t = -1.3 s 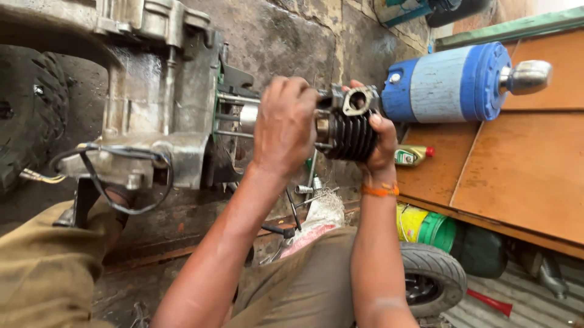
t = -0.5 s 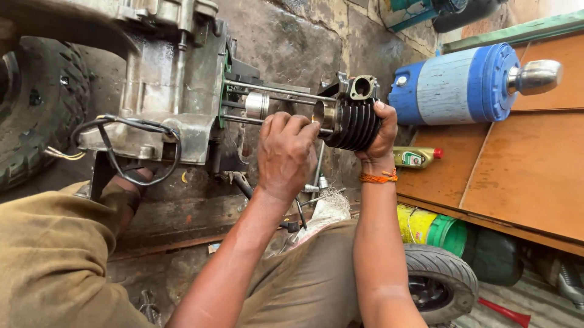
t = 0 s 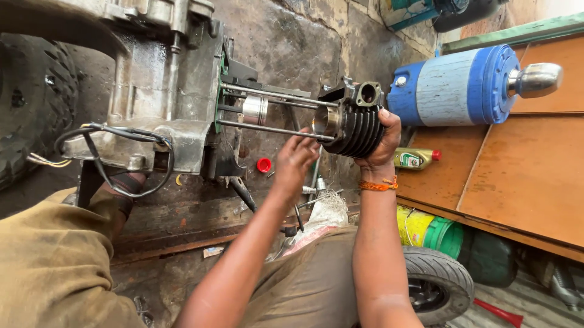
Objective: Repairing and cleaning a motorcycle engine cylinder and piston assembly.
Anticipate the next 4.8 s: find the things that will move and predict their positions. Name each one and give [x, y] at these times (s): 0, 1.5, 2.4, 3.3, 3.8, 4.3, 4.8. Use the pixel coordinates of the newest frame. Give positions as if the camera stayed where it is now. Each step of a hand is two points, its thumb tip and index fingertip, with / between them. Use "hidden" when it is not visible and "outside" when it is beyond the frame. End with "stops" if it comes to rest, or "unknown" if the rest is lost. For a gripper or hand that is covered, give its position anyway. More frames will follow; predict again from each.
black finned engine cylinder: [352, 122] [337, 120] [329, 124] [321, 121] [314, 117] [310, 114] [323, 110]
silver piston: [255, 109] [255, 109] [255, 109] [246, 111] [243, 108] [244, 102] [258, 97]
left hand: [310, 147]/[303, 131] [321, 157]/[315, 133] [315, 146]/[309, 137] [314, 145]/[285, 126] [297, 142]/[280, 124] [263, 143]/[260, 127] [259, 138]/[253, 104]
right hand: [386, 106]/[358, 92] [376, 118]/[351, 87] [369, 121]/[347, 88] [358, 114]/[343, 82] [352, 111]/[334, 82] [346, 109]/[331, 82] [356, 101]/[330, 93]

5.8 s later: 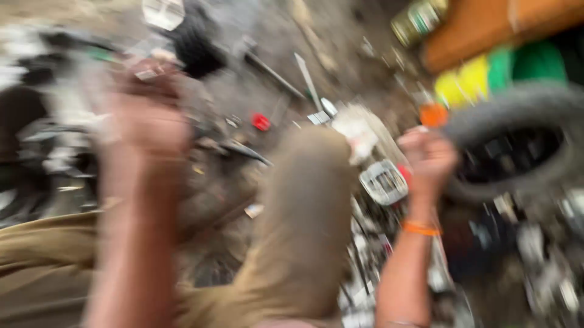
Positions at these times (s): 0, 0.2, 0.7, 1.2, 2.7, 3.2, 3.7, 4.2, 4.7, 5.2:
olive green rag: hidden [317, 232] [328, 208] [294, 289] [175, 50] [178, 53] [262, 117] [291, 177] hidden hidden
silver piston: [90, 55] [90, 55] [90, 55] [90, 55] hidden hidden [157, 49] [164, 40] [164, 40] [177, 39]
left hand: [163, 82]/[173, 71] [186, 94]/[195, 86] [55, 112]/[56, 99] [333, 266]/[311, 148] [172, 66]/[184, 41] [162, 66]/[189, 51] [174, 70]/[192, 54] [200, 77]/[194, 72] [184, 74]/[180, 64] [207, 69]/[182, 33]
right hand: [401, 138]/[404, 133] [345, 202]/[351, 198] [350, 191]/[351, 186] [328, 145]/[328, 117] [161, 87]/[131, 25] [169, 78]/[127, 26] [248, 105]/[235, 95] [248, 165]/[252, 164] [259, 123]/[244, 106] [261, 7]/outside

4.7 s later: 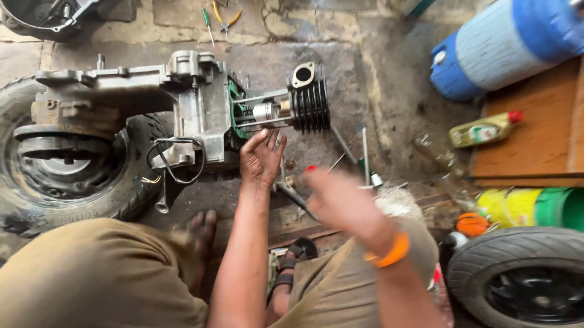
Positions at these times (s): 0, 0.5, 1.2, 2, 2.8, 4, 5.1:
black finned engine cylinder: [308, 100] [308, 100] [315, 95] [291, 98] [277, 103] stops
silver piston: [264, 112] [273, 112] [272, 113] [267, 114] [264, 119] [260, 120] [244, 110]
left hand: [263, 134]/[262, 125] [284, 138]/[275, 105] [286, 135]/[282, 110] [283, 140]/[282, 110] [278, 145]/[279, 113] [276, 146]/[276, 115] [262, 134]/[256, 103]
right hand: [314, 197]/[306, 178] [351, 113]/[366, 78] [339, 100]/[341, 89] [320, 101]/[324, 89] [312, 105]/[318, 95] [308, 103]/[320, 91] [312, 103]/[318, 89]

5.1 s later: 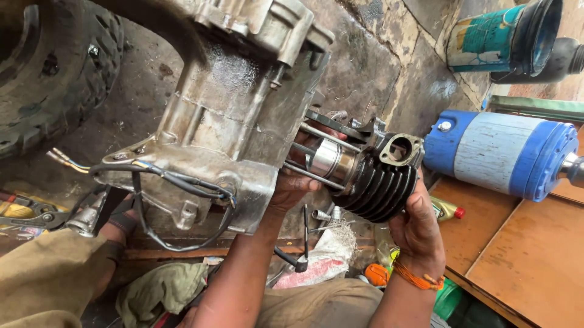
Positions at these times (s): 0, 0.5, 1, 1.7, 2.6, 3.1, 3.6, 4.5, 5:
black finned engine cylinder: [379, 177] [378, 181] [379, 182] [374, 177] [384, 163] [380, 154] [383, 158] stops
silver piston: [326, 159] [327, 162] [325, 163] [323, 157] [359, 170] hidden hidden hidden hidden
left hand: [316, 187]/[317, 124] [319, 193]/[315, 136] [322, 194]/[319, 139] [321, 185]/[323, 122] [350, 182]/[347, 158] [338, 131]/[345, 120] [338, 138]/[340, 127] [331, 140]/[334, 120] [328, 138]/[332, 117]
right hand: [419, 198]/[396, 147] [413, 192]/[393, 152] [414, 198]/[397, 151] [408, 192]/[391, 139] [424, 172]/[398, 145] [418, 170]/[403, 127] [422, 176]/[406, 128] [421, 179]/[405, 130] [418, 180]/[406, 130]

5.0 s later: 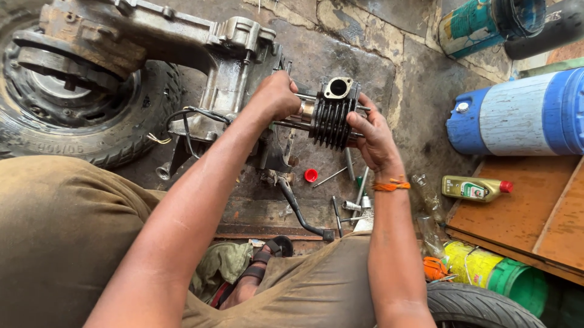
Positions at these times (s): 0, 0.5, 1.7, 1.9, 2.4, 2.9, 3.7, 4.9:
black finned engine cylinder: [332, 115] [331, 110] [345, 122] [343, 121] [346, 124] [342, 127] [336, 128] [342, 124]
silver piston: hidden hidden [300, 115] [316, 119] [295, 115] [305, 119] [309, 124] [300, 114]
left hand: [290, 107]/[292, 94] [293, 97]/[298, 99] [300, 143]/[297, 126] [306, 144]/[304, 127] [300, 133]/[297, 118] [304, 135]/[310, 127] [309, 140]/[314, 132] [294, 122]/[304, 118]
right hand: [352, 116]/[354, 94] [350, 115]/[353, 90] [363, 117]/[354, 110] [361, 116]/[353, 109] [361, 120]/[354, 112] [359, 120]/[354, 110] [354, 120]/[346, 114] [382, 109]/[368, 117]

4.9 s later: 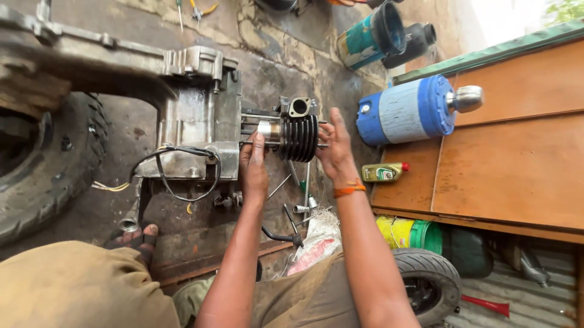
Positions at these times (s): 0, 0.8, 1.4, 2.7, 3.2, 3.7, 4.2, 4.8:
black finned engine cylinder: [298, 133] [299, 134] [294, 131] [295, 132] [299, 135] [292, 133] [288, 126] [296, 125]
left hand: [258, 138]/[264, 132] [260, 138]/[263, 131] [259, 133]/[263, 132] [258, 134]/[263, 135] [280, 154]/[266, 156] [273, 117]/[250, 112] [249, 123]/[239, 114] [266, 126]/[255, 97]
right hand: [335, 116]/[318, 124] [322, 114]/[308, 114] [319, 115]/[301, 118] [321, 110]/[297, 115] [322, 122]/[307, 121] [313, 127]/[294, 123] [312, 122]/[299, 108] [318, 122]/[303, 101]

